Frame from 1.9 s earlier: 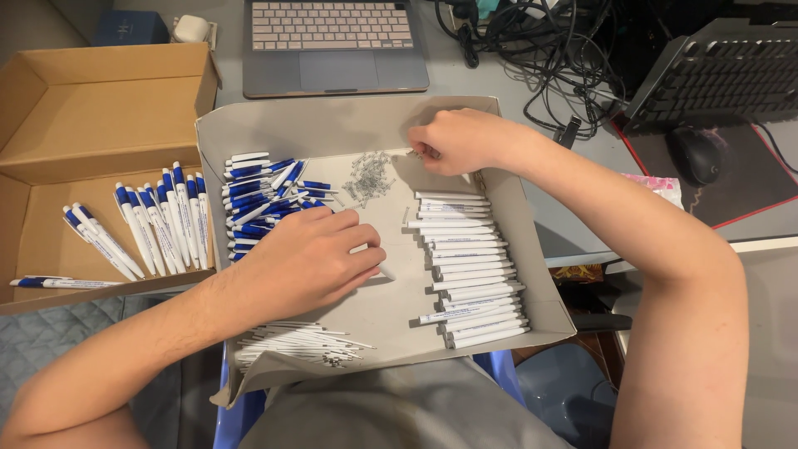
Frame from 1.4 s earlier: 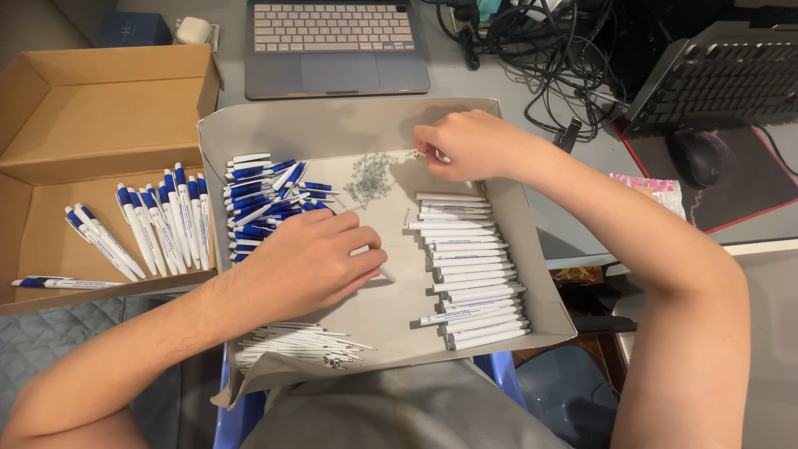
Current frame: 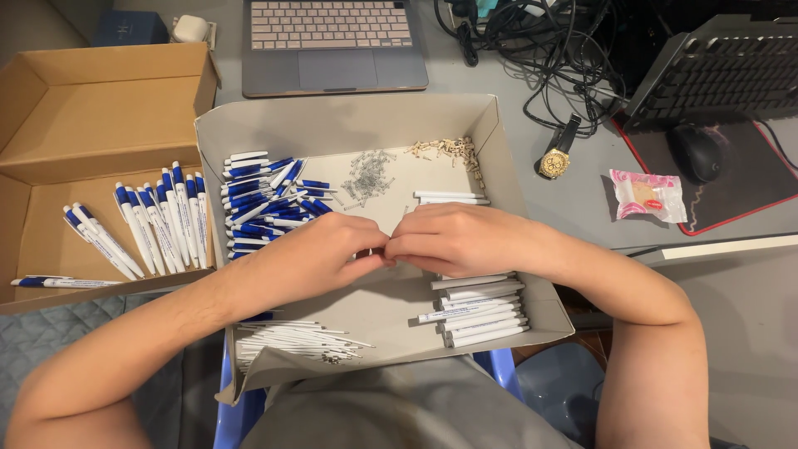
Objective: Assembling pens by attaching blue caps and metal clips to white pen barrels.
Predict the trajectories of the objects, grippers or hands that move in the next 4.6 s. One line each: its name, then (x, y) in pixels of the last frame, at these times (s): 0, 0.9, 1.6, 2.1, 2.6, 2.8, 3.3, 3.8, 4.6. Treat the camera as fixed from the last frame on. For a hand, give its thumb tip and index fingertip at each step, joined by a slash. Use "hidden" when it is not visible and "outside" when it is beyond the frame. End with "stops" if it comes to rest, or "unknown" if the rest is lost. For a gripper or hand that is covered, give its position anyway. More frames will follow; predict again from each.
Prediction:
white pen barrel: (389, 249) (400, 244) (402, 248) (403, 246) (404, 247) (412, 248) (434, 225) (433, 215) (436, 223)
blue pen cap with white clip: hidden hidden hidden hidden hidden (300, 169) (343, 179) (367, 208) (375, 223)
left hand: (380, 259)/(384, 263) (356, 243)/(348, 242) (297, 191)/(297, 183) (293, 183)/(291, 171) (287, 179)/(284, 174) (285, 174)/(283, 168) (327, 185)/(340, 170) (343, 208)/(355, 202) (359, 226)/(367, 216)
right hand: (400, 254)/(396, 259) (399, 254)/(388, 259) (399, 266)/(385, 269) (401, 259)/(387, 264) (396, 258)/(384, 266) (398, 253)/(384, 258) (409, 223)/(386, 219) (407, 220)/(389, 207) (403, 230)/(392, 217)

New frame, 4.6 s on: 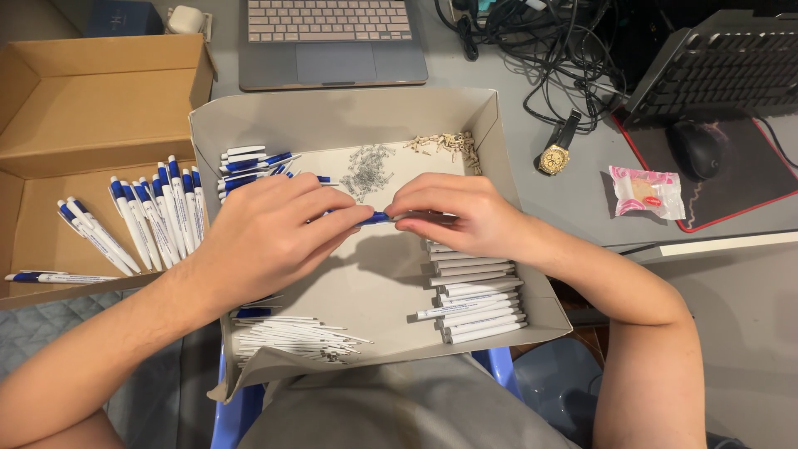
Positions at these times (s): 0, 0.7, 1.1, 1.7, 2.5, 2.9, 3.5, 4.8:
white pen barrel: (434, 218) (426, 224) (430, 232) (391, 236) (396, 238) (401, 236) (399, 237) (389, 205)
blue pen cap with white clip: (372, 218) (373, 230) (372, 241) (317, 245) (324, 246) (330, 247) (330, 247) (313, 216)
left hand: (356, 221)/(364, 212) (366, 242)/(376, 230) (374, 243)/(385, 234) (326, 245)/(340, 237) (337, 245)/(348, 240) (342, 250)/(346, 237) (343, 254)/(340, 236) (331, 222)/(340, 208)
right hand: (400, 226)/(389, 213) (393, 234)/(383, 214) (395, 240)/(397, 235) (443, 235)/(426, 222) (445, 240)/(425, 234) (444, 229)/(432, 235) (438, 232)/(444, 250) (438, 220)/(424, 202)

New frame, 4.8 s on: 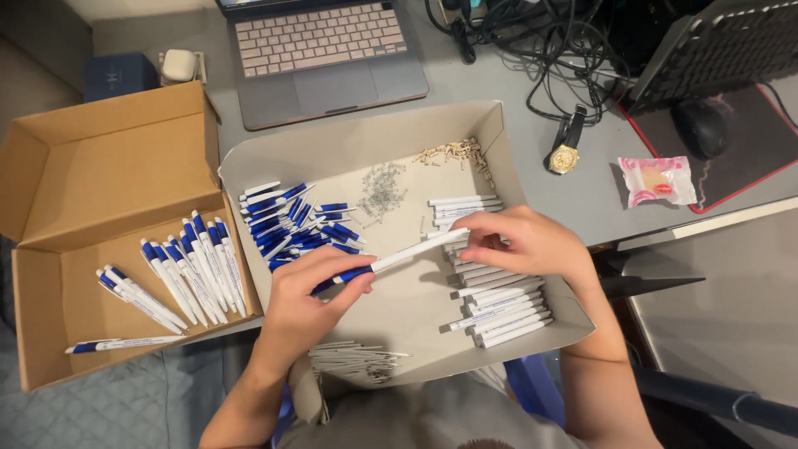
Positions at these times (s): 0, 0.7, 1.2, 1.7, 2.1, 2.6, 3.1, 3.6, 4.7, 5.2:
white pen barrel: (421, 247) (431, 259) (426, 261) (441, 275) (436, 271) (431, 272) (431, 276) (433, 280) (432, 273) (434, 271)
blue pen cap with white clip: (355, 273) (369, 277) (364, 280) (382, 300) (376, 293) (371, 294) (371, 297) (374, 300) (372, 295) (370, 291)
left hand: (372, 276)/(380, 263) (381, 280)/(392, 265) (379, 282)/(388, 269) (399, 303)/(404, 288) (390, 293)/(396, 279) (386, 299)/(394, 282) (380, 301)/(391, 285) (380, 304)/(391, 289) (379, 303)/(389, 289) (375, 297)/(385, 285)
right hand: (467, 251)/(452, 235) (465, 250)/(456, 254) (462, 258)/(454, 258) (471, 265)/(468, 277) (468, 260)/(470, 267) (464, 256)/(463, 267) (465, 261)/(476, 276) (465, 263)/(482, 282) (466, 259)/(472, 275) (468, 262)/(467, 270)

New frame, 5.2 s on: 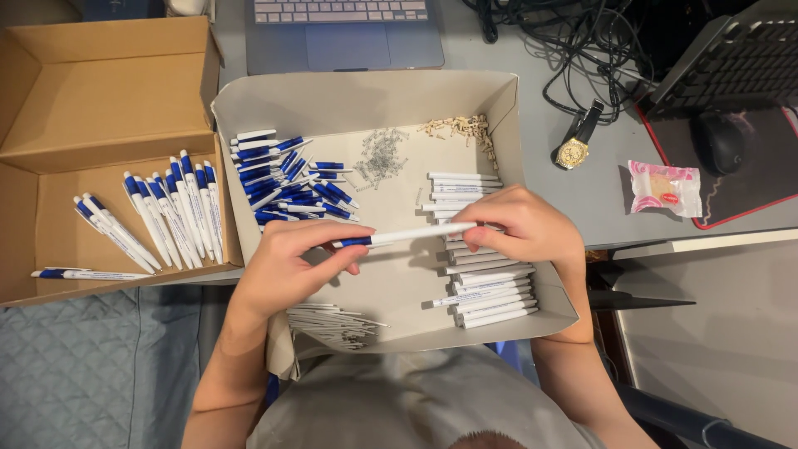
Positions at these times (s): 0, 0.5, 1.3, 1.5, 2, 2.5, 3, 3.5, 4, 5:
right hand: (461, 227)/(458, 238) (459, 225)/(450, 232) (466, 234)/(467, 241) (465, 232)/(463, 234) (457, 228)/(480, 240) (450, 226)/(451, 222) (452, 224)/(451, 231) (450, 227)/(461, 239) (450, 225)/(472, 244) (443, 229)/(444, 236)

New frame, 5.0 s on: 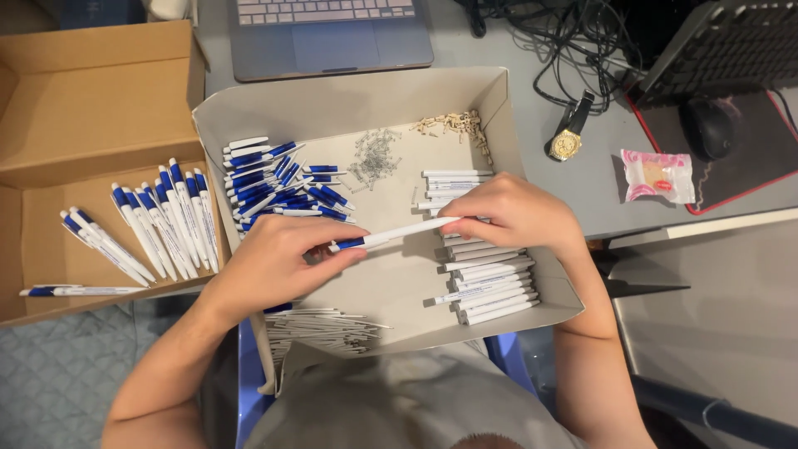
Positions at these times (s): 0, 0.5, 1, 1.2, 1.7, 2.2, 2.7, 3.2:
white pen barrel: (413, 229) (415, 228) (425, 282) (406, 210) (414, 233) (415, 241) (414, 230) (413, 233)
blue pen cap with white clip: (349, 243) (351, 242) (362, 296) (337, 225) (350, 248) (354, 257) (346, 247) (347, 250)
left hand: (354, 250)/(366, 236) (357, 248)/(369, 235) (374, 303)/(381, 282) (353, 241)/(362, 222) (363, 259)/(372, 240) (364, 265)/(373, 244) (355, 253)/(367, 237) (356, 256)/(368, 241)
right hand: (443, 227)/(444, 234) (448, 222)/(451, 231) (459, 274)/(476, 275) (446, 210)/(454, 215) (448, 228)/(459, 238) (451, 228)/(474, 243) (449, 226)/(449, 229) (450, 225)/(451, 236)

